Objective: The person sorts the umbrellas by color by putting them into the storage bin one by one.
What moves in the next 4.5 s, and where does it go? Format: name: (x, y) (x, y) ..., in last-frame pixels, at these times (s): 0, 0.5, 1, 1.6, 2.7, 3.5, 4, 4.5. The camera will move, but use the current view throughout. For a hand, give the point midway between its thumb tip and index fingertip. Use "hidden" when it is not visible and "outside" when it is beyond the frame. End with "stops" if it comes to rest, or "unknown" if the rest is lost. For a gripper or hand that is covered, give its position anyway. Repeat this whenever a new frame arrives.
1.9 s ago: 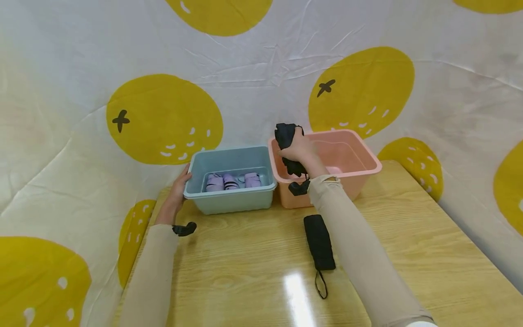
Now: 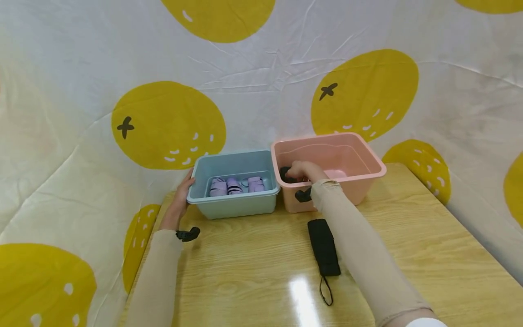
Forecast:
flat black sleeved umbrella: (324, 247) (324, 247) (324, 247) (324, 247) (321, 242) (322, 236) (335, 213) (335, 180)
right hand: (288, 179) (291, 161) (309, 181) (316, 222) (317, 241) (318, 227) (328, 203) (329, 170)

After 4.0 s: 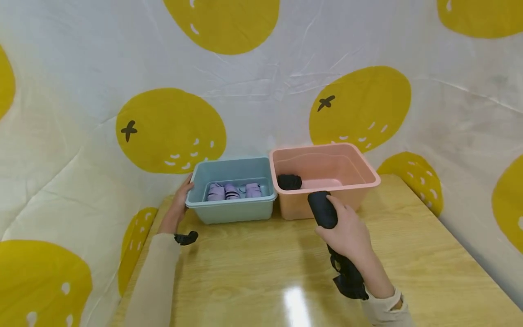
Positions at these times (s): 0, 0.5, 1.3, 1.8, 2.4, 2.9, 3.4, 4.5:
flat black sleeved umbrella: (329, 223) (330, 190) (317, 163) (312, 161) (311, 172) (307, 181) stops
right hand: (322, 212) (325, 180) (313, 152) (308, 153) (306, 166) (303, 178) (304, 176) (342, 213)

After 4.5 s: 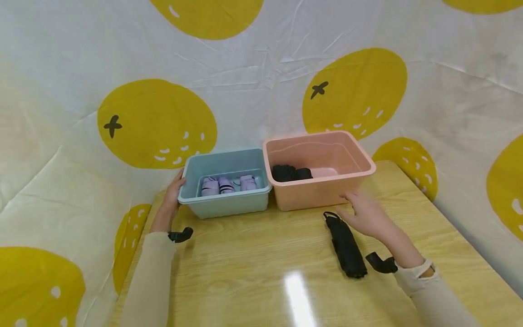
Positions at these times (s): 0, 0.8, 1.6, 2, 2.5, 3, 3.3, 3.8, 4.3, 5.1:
black folded umbrella with strap: (346, 247) (346, 247) (345, 237) (356, 195) (350, 161) (336, 148) (330, 148) (329, 156) (326, 164) (323, 172)
right hand: (338, 204) (339, 236) (332, 228) (340, 184) (333, 148) (326, 136) (321, 137) (319, 152) (321, 161) (329, 158)

